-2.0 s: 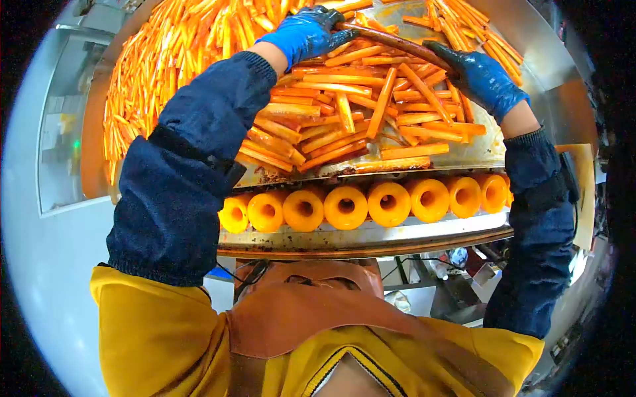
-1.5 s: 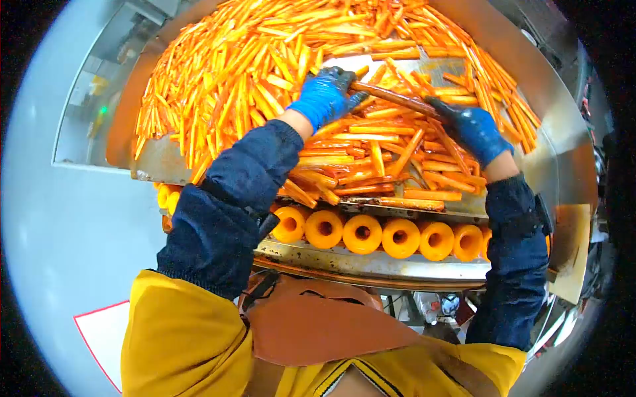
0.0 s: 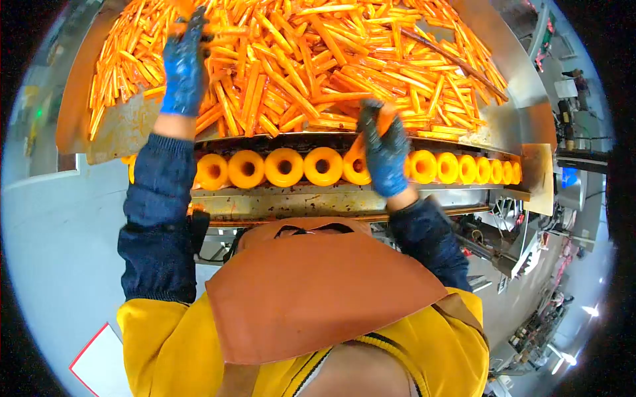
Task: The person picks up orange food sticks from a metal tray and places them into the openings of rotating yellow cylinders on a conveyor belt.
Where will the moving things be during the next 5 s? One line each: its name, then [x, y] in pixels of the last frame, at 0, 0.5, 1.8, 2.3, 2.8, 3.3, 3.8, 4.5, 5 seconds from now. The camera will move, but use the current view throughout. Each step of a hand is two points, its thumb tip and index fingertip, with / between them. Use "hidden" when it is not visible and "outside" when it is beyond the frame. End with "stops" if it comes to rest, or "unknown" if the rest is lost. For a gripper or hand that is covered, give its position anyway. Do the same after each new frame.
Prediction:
bunch of orange food sticks: [186, 15] [161, 158] [211, 164] [214, 172] hidden hidden hidden hidden hidden
bunch of orange food sticks: [378, 125] [301, 152] hidden [265, 164] hidden hidden hidden hidden hidden
bunch of orange food sticks: hidden hidden hidden hidden hidden [196, 127] [192, 163] hidden hidden
bunch of orange food sticks: hidden hidden hidden hidden hidden [312, 116] [282, 151] [220, 168] hidden
left hand: [202, 26]/[205, 15] [173, 162]/[166, 142] [232, 180]/[232, 170] [227, 176]/[226, 162] [254, 113]/[243, 89] [201, 122]/[204, 107] [203, 167]/[205, 151] [159, 169]/[156, 153] [136, 175]/[134, 164]
right hand: [364, 115]/[366, 104] [294, 158]/[297, 147] [275, 175]/[285, 150] [263, 174]/[267, 157] [283, 85]/[296, 54] [304, 107]/[298, 101] [268, 153]/[265, 143] [209, 160]/[209, 138] [175, 164]/[176, 150]

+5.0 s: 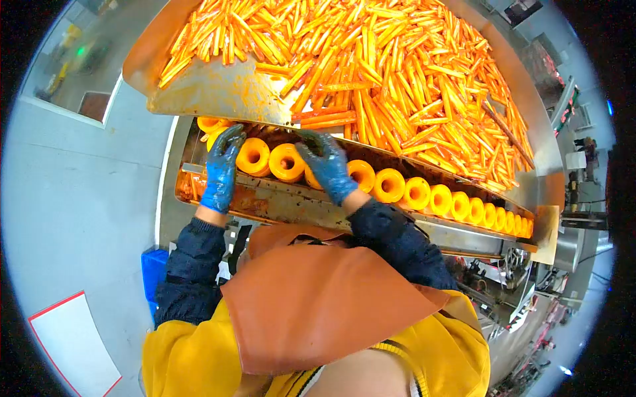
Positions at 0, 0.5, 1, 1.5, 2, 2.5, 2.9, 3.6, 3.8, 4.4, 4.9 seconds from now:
bunch of orange food sticks: [326, 118] [336, 96] [286, 138] [262, 144] hidden hidden hidden hidden hidden hidden hidden
bunch of orange food sticks: hidden hidden hidden hidden hidden [360, 94] [283, 45] [207, 123] [207, 140] [207, 167] [214, 170]
bunch of orange food sticks: hidden hidden hidden hidden hidden hidden [408, 95] [330, 141] [334, 139] [310, 150] [328, 159]
left hand: [241, 140]/[240, 127] [244, 133]/[246, 122] [218, 156]/[219, 147] [213, 159]/[213, 149] [282, 123]/[288, 111] [355, 110]/[362, 107] [307, 58]/[304, 54] [203, 118]/[206, 108] [204, 135]/[205, 123] [202, 161]/[205, 153] [208, 164]/[212, 156]
right hand: [301, 146]/[303, 134] [319, 107]/[322, 101] [271, 142]/[275, 142] [248, 149]/[250, 137] [384, 125]/[395, 102] [382, 118]/[387, 98] [399, 103]/[400, 95] [312, 144]/[311, 145] [317, 139]/[316, 133] [302, 158]/[305, 156] [325, 169]/[330, 155]

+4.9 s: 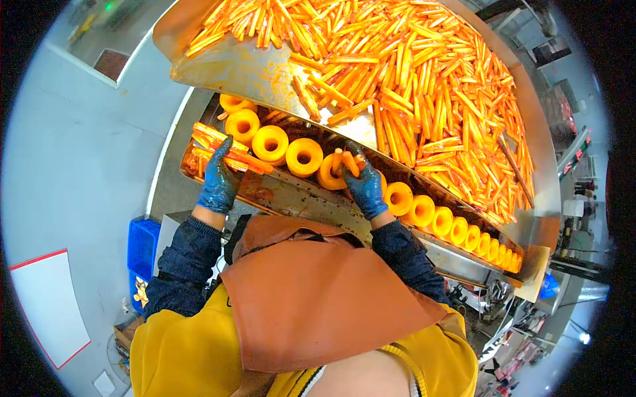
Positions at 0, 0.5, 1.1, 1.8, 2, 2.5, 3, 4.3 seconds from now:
bunch of orange food sticks: [231, 151] [235, 149] [265, 147] [287, 156] [282, 160] [295, 158] [245, 119] hidden
left hand: [226, 144]/[231, 136] [231, 142]/[236, 134] [271, 152]/[274, 144] [299, 172]/[303, 161] [287, 175]/[293, 165] [296, 180]/[305, 169] [261, 117]/[264, 112] [352, 117]/[353, 83]
right hand: [341, 171]/[348, 158] [347, 162]/[349, 157] [290, 152]/[296, 134] [293, 148]/[295, 140] [322, 129]/[319, 127] [306, 140]/[301, 135] [318, 158]/[323, 142] [420, 141]/[422, 135]

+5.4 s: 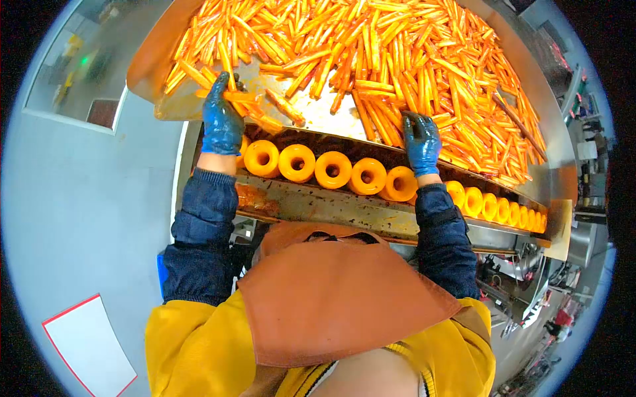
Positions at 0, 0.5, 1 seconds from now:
bunch of orange food sticks: [231, 96] [226, 132] [258, 140]
left hand: [222, 78]/[230, 73] [233, 129]/[232, 125] [263, 141]/[265, 134]

